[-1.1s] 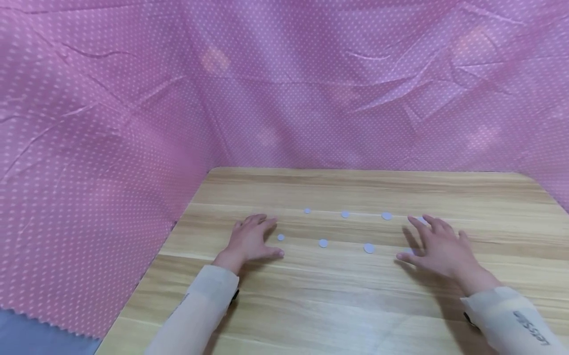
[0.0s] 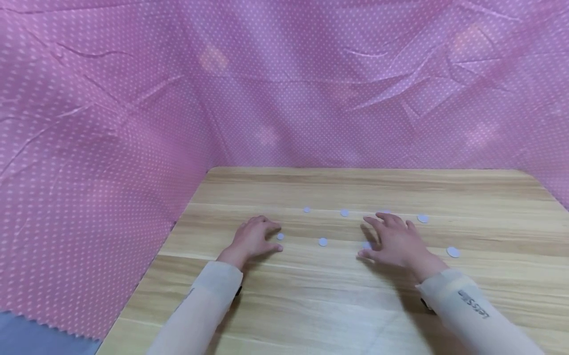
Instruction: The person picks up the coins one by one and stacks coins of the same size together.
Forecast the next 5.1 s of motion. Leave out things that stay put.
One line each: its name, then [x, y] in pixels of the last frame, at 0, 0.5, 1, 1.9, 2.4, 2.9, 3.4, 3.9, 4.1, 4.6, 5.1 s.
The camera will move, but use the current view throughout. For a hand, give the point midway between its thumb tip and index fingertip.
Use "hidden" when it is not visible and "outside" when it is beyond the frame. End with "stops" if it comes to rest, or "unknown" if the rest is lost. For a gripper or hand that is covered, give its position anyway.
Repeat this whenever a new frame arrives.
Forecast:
small white coin: [280, 237] [280, 237] [280, 237] [280, 237] [281, 238] [282, 241] [285, 246] [291, 251] [292, 252] [294, 255] [297, 260]
left hand: [278, 237] [277, 238] [277, 237] [278, 236] [277, 238] [278, 241] [282, 246] [288, 251] [289, 252] [292, 255] [294, 259]
right hand: [357, 235] [328, 237] [311, 240] [291, 239] [286, 241] [283, 244] [284, 246] [288, 251] [289, 252] [292, 255] [295, 259]

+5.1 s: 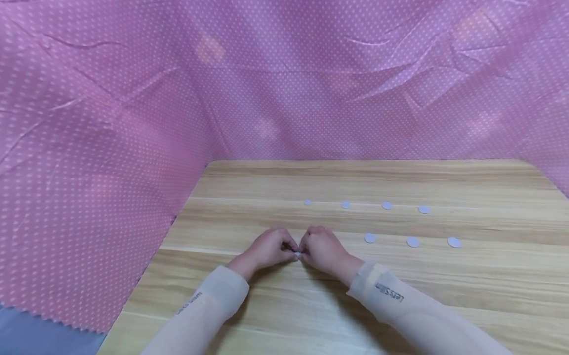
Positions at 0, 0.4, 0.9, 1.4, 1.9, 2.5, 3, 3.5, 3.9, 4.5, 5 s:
small white coin: [298, 254] [301, 256] [307, 258] [315, 259] stops
left hand: [295, 254] [298, 256] [304, 257] [311, 259] [313, 261] [299, 236] [296, 214] [297, 207] [301, 205] stops
right hand: [295, 254] [298, 256] [304, 258] [312, 259] [315, 261] stops

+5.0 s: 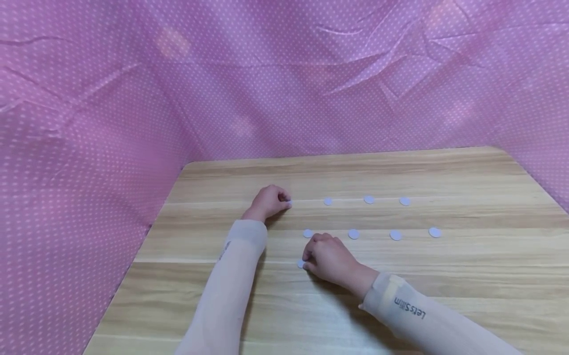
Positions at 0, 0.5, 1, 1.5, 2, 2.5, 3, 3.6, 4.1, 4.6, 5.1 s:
small white coin: [300, 264] [301, 264] [301, 264] [301, 263] [307, 260] [307, 254] [308, 262] hidden hidden hidden hidden
small white coin: [289, 203] [287, 209] [287, 219] [288, 234] [297, 244] [303, 246] [306, 257] [306, 258] [308, 257] [304, 261] [304, 262]
left hand: [286, 203] [285, 209] [285, 220] [285, 234] [294, 244] [298, 248] [301, 258] [301, 259] [302, 258] [299, 262] [299, 262]

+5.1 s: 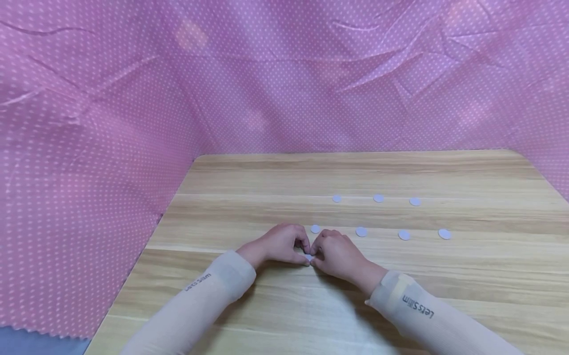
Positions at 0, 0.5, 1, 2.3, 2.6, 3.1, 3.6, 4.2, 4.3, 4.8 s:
medium white coin: [316, 229] [316, 229] [316, 229] [316, 231] [317, 234] [322, 240] [328, 245] [334, 253] [335, 254] [338, 256]
right hand: [308, 258] [313, 251] [317, 233] [313, 232] [315, 235] [319, 239] [325, 245] [332, 252] [333, 253] [335, 256]

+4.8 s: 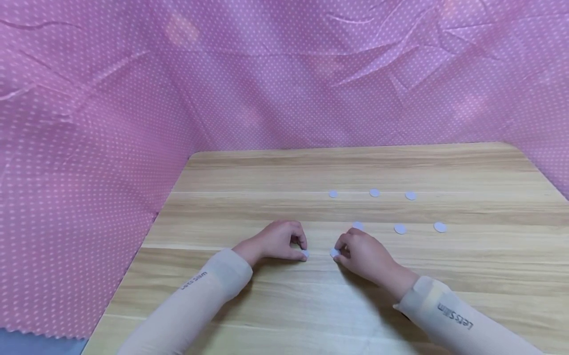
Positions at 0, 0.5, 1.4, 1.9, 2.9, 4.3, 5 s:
medium white coin: [333, 193] [333, 193] [333, 193] [333, 193] [333, 193] [334, 195] [331, 207]
left hand: [301, 254] [302, 253] [302, 253] [302, 244] [315, 204] [329, 196] [326, 208]

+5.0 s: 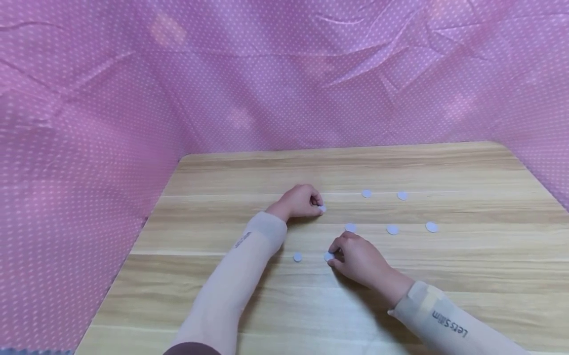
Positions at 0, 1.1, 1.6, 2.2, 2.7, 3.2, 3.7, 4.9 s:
medium white coin: [323, 209] [319, 240] [325, 251] [328, 255] stops
left hand: [318, 209] [315, 240] [320, 251] [322, 254] stops
right hand: [326, 257] [326, 256] [326, 256] [326, 256] [328, 257] [329, 258] [335, 257] [349, 230]

